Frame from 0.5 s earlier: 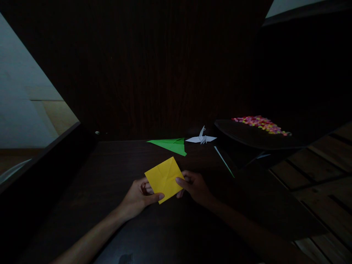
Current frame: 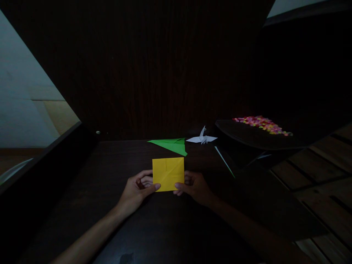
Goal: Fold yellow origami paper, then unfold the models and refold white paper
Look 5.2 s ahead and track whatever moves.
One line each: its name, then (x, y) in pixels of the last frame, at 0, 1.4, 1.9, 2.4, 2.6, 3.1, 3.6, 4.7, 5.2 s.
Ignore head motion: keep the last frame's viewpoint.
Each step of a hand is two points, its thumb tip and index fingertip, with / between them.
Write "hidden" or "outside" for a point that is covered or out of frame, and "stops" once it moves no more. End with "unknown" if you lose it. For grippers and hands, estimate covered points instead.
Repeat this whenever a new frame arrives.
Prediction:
yellow origami paper: (168, 175) (169, 173) (173, 187) (171, 191) (170, 192) (164, 177) (163, 184) (167, 183) (165, 191)
left hand: (161, 186)/(158, 175) (162, 187)/(161, 191) (164, 194)/(163, 199) (165, 195)/(169, 189) (166, 196)/(169, 185) (161, 184)/(164, 175) (160, 182)/(162, 180) (156, 174)/(163, 180) (162, 189)/(165, 182)
right hand: (174, 185)/(174, 181) (178, 176)/(180, 183) (183, 170)/(180, 180) (182, 172)/(178, 185) (182, 173)/(179, 186) (175, 182)/(177, 189) (174, 185)/(178, 190) (180, 176)/(175, 177) (178, 181)/(172, 177)

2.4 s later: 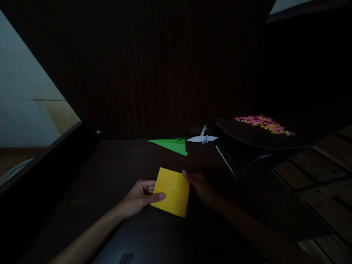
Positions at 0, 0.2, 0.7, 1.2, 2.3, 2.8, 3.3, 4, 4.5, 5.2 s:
yellow origami paper: (172, 191) (170, 192) (165, 177) (164, 184) (168, 183) (165, 191) (165, 198) (166, 201) (163, 191) (163, 193)
left hand: (166, 195)/(170, 189) (166, 196)/(170, 185) (161, 184)/(164, 175) (160, 182)/(163, 180) (156, 174)/(163, 180) (163, 189)/(166, 182) (167, 198)/(169, 191) (167, 202)/(169, 196) (165, 192)/(166, 188) (165, 194)/(165, 190)
right hand: (182, 172)/(179, 185) (183, 172)/(180, 186) (176, 182)/(177, 189) (175, 184)/(179, 190) (181, 176)/(175, 176) (179, 181)/(173, 177) (176, 184)/(171, 179) (175, 184)/(176, 192) (175, 185)/(176, 191) (176, 181)/(177, 189)

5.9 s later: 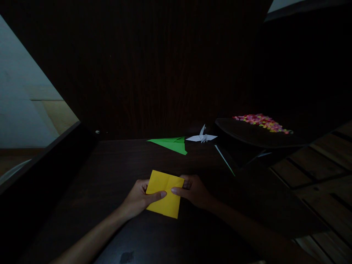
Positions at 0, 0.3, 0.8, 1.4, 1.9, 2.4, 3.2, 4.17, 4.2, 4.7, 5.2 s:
yellow origami paper: (164, 194) (166, 189) (166, 182) (166, 178) (167, 177) (167, 178) (167, 185) (162, 181) (162, 180) (159, 178) (158, 176)
left hand: (168, 195)/(168, 190) (169, 203)/(170, 190) (165, 193)/(164, 179) (163, 188)/(159, 172) (160, 179)/(160, 174) (158, 177)/(160, 173) (165, 192)/(165, 178) (165, 193)/(164, 179) (165, 193)/(163, 178) (164, 192)/(162, 179) (163, 189)/(162, 179)
right hand: (172, 191)/(174, 190) (174, 184)/(178, 187) (180, 173)/(175, 177) (181, 171)/(175, 169) (182, 170)/(176, 170) (180, 172)/(176, 171) (176, 179)/(175, 175) (174, 186)/(171, 180) (173, 187)/(171, 183) (171, 188)/(173, 193) (169, 193)/(173, 203)

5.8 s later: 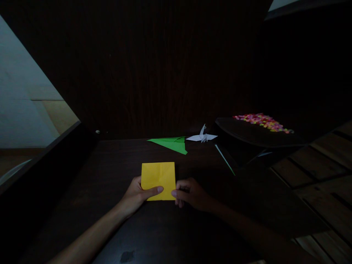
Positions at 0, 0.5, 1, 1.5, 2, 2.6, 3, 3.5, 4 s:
yellow origami paper: (158, 181) (163, 190) (162, 184) (163, 184) (164, 182) (166, 179) stops
left hand: (164, 189)/(163, 181) (166, 199)/(167, 185) (164, 191)/(164, 177) (163, 190)/(162, 175) (161, 186)/(160, 172) (152, 189)/(156, 164) (158, 188)/(159, 172) (158, 186)/(160, 174) (155, 177)/(158, 175)
right hand: (171, 194)/(177, 199) (178, 177)/(176, 177) (178, 176)/(178, 172) (178, 185)/(175, 179) (181, 186)/(176, 179) (182, 179)/(179, 175) (182, 179)/(179, 175) (183, 177)/(179, 175) (181, 175)/(180, 178)

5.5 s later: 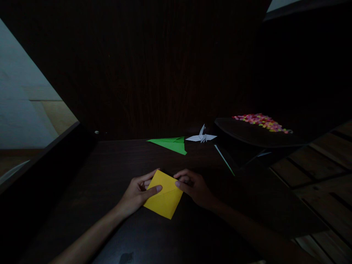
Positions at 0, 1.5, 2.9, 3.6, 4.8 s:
yellow origami paper: (164, 194) (164, 180) (167, 188) (170, 191) (175, 188)
left hand: (163, 187)/(162, 170) (161, 188)/(160, 173) (160, 183)/(152, 204) (164, 190)/(159, 207) (161, 182)/(165, 202)
right hand: (176, 184)/(174, 179) (178, 183)/(176, 177) (180, 179)/(180, 180) (177, 181)/(179, 183) (186, 167)/(184, 178)

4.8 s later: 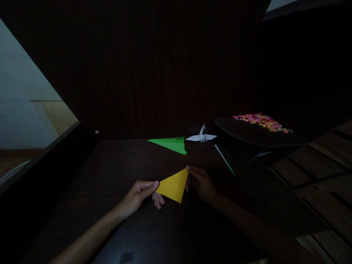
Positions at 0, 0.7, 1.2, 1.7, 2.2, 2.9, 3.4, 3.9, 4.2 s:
yellow origami paper: (175, 187) (172, 197) (163, 210) (160, 211) (161, 221) (159, 227) (160, 222) (164, 207) (159, 187)
left hand: (161, 182)/(165, 201) (167, 206)/(170, 210) (159, 223)/(178, 211) (168, 205)/(174, 217) (170, 220)/(176, 229) (168, 231)/(168, 247) (169, 226)/(169, 241) (168, 198)/(173, 215) (161, 181)/(170, 192)
right hand: (186, 166)/(184, 177) (179, 183)/(173, 177) (175, 192)/(171, 184) (170, 190)/(165, 184) (174, 198)/(171, 193) (173, 202)/(171, 197) (172, 196)/(175, 191) (175, 182)/(176, 173) (170, 188)/(171, 184)

